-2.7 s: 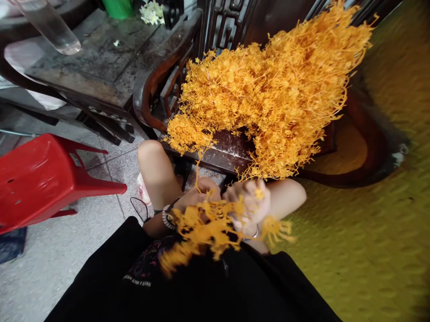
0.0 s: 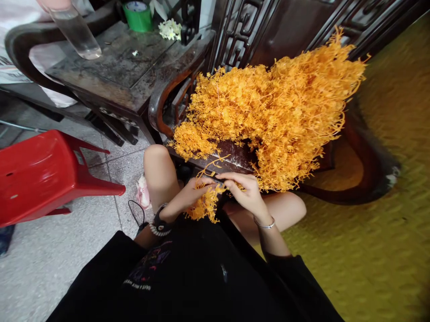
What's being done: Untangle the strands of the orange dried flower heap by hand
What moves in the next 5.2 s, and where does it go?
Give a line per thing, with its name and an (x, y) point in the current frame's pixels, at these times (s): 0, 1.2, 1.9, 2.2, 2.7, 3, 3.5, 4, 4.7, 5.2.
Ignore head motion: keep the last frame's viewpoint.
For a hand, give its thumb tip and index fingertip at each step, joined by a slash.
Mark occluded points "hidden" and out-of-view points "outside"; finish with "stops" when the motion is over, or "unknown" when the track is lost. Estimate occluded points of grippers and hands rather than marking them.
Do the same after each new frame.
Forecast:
orange flower sprig: (207, 201) (213, 199) (206, 200) (207, 211) (197, 217) (209, 217) (216, 203) (217, 201) (198, 188) (183, 176)
small tuft of orange florets: hidden (244, 194) (234, 193) (226, 193) (232, 186) (244, 186) (238, 187) (240, 190) (202, 143) hidden
left hand: (219, 186)/(219, 191) (224, 192)/(214, 202) (221, 195)/(213, 206) (221, 202)/(208, 217) (215, 188)/(192, 204) (228, 195)/(223, 214) (218, 177)/(216, 192) (217, 175)/(221, 185) (196, 172)/(196, 168) (174, 156)/(173, 156)
right hand: (225, 184)/(216, 179) (229, 188)/(231, 198) (222, 186)/(226, 200) (232, 184)/(228, 201) (238, 176)/(235, 194) (250, 174)/(241, 192) (234, 182)/(237, 198) (243, 182)/(242, 200) (201, 137)/(201, 146) (192, 138)/(191, 128)

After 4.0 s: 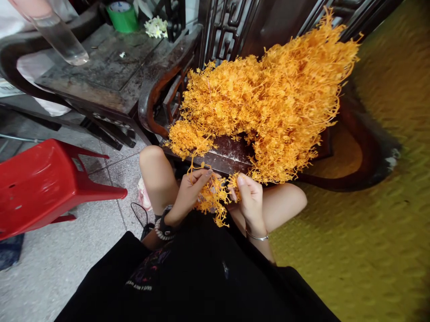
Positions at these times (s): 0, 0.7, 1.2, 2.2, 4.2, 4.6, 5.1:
orange flower sprig: (213, 197) (194, 185) (178, 175) (204, 200) (213, 205) stops
small tuft of orange florets: (234, 184) (197, 140) hidden hidden hidden hidden hidden
left hand: (211, 170)/(217, 181) (192, 170)/(192, 166) (168, 155)/(167, 155) (210, 173)/(207, 176) unknown
right hand: (237, 176)/(238, 194) (195, 134)/(196, 144) (187, 136)/(186, 126) (212, 165)/(218, 178) (225, 183)/(230, 198) (232, 177)/(232, 192) (236, 170)/(233, 181)

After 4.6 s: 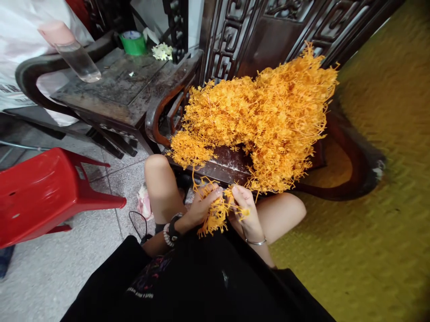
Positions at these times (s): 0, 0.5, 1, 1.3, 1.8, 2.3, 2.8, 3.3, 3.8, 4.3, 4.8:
orange flower sprig: (215, 211) (212, 212) (212, 215) (210, 214) (208, 213) (207, 202) (205, 200) (199, 223) (206, 196) (209, 195) (211, 194)
small tuft of orange florets: hidden hidden (249, 211) (241, 213) (242, 193) (238, 187) (234, 191) (242, 198) (250, 205) (250, 227) (249, 202)
left hand: (223, 188)/(218, 197) (219, 185)/(215, 191) (229, 201)/(227, 209) (235, 209)/(234, 214) (219, 196)/(217, 203) (215, 184)/(215, 192) (218, 188)/(216, 196) (211, 203)/(206, 218) (214, 178)/(218, 187) unknown
right hand: (232, 186)/(233, 200) (235, 179)/(233, 189) (227, 185)/(228, 200) (228, 182)/(233, 199) (244, 180)/(242, 200) (241, 177)/(242, 195) (239, 181)/(231, 191) (258, 199)/(255, 218) (244, 191)/(240, 200) (234, 219)/(221, 220) (230, 197)/(219, 193)

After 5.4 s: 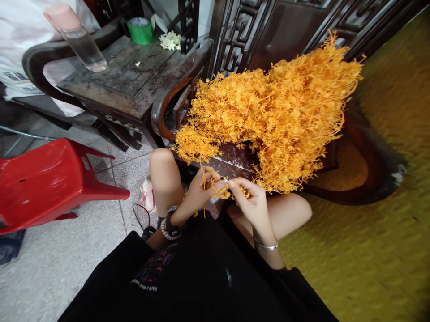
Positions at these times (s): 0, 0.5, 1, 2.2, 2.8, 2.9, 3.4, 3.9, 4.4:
orange flower sprig: (214, 186) (224, 200) (221, 198) (222, 215) (223, 218) (221, 212) (216, 196) (212, 189) (209, 188)
small tuft of orange florets: (243, 191) (255, 193) (268, 195) (246, 206) (249, 206) (250, 208) (236, 197) (241, 196) (230, 195)
left hand: (224, 182)/(220, 185) (234, 192)/(237, 199) (227, 184)/(228, 194) (231, 195)/(229, 203) (234, 190)/(219, 205) (229, 182)/(216, 199) (225, 179)/(221, 192) (224, 182)/(214, 193) (224, 180)/(212, 195)
right hand: (229, 183)/(226, 189) (235, 182)/(238, 193) (268, 176)/(264, 193) (235, 201)/(239, 210) (253, 199)/(250, 207) (254, 200)/(249, 208) (236, 192)/(237, 205) (230, 188)/(230, 198) (220, 191)/(222, 202)

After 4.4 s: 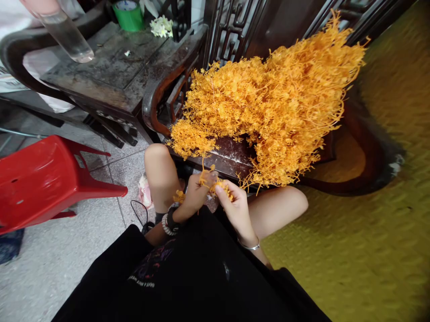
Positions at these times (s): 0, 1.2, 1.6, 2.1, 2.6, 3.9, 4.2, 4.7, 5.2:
orange flower sprig: (204, 183) (206, 187) (196, 180) (180, 173) (187, 168) (223, 181) (219, 192) (222, 186) (233, 174)
small tuft of orange florets: (225, 190) (238, 182) (225, 154) (186, 135) hidden hidden hidden hidden hidden
left hand: (219, 174)/(207, 191) (203, 172)/(208, 168) (192, 169)/(198, 164) (172, 163)/(172, 161) (177, 156)/(176, 151) (217, 176)/(221, 181) (221, 181)/(213, 192) (215, 173)/(210, 185) (177, 156)/(178, 155)
right hand: (215, 186)/(218, 196) (240, 174)/(242, 186) (225, 151)/(225, 161) (186, 136)/(186, 128) (189, 143)/(187, 129) (250, 170)/(237, 163) (220, 191)/(213, 185) (227, 179)/(221, 184) (246, 168)/(241, 174)

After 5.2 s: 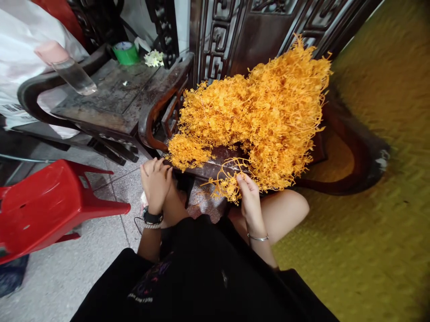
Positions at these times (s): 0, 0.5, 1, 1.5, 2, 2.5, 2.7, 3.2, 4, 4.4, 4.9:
orange flower sprig: (227, 182) (224, 180) (215, 174) (217, 197) (217, 193) (234, 222) (231, 207) (228, 185) (223, 200) (219, 215) (217, 217)
left hand: (173, 169)/(175, 168) (179, 171)/(173, 180) (218, 181)/(212, 179) (215, 186)/(212, 193) (210, 181)/(211, 190) (199, 172)/(203, 180) (205, 180)/(210, 187) (203, 181)/(199, 179) (222, 195)/(221, 204) (218, 203)/(210, 212) (214, 201)/(210, 212)
right hand: (238, 175)/(234, 181) (236, 171)/(230, 174) (223, 173)/(225, 186) (218, 179)/(221, 193) (227, 176)/(227, 192) (239, 192)/(237, 207) (245, 180)/(244, 199) (247, 174)/(243, 182) (221, 187)/(226, 201) (222, 191)/(228, 204) (224, 194)/(226, 209)

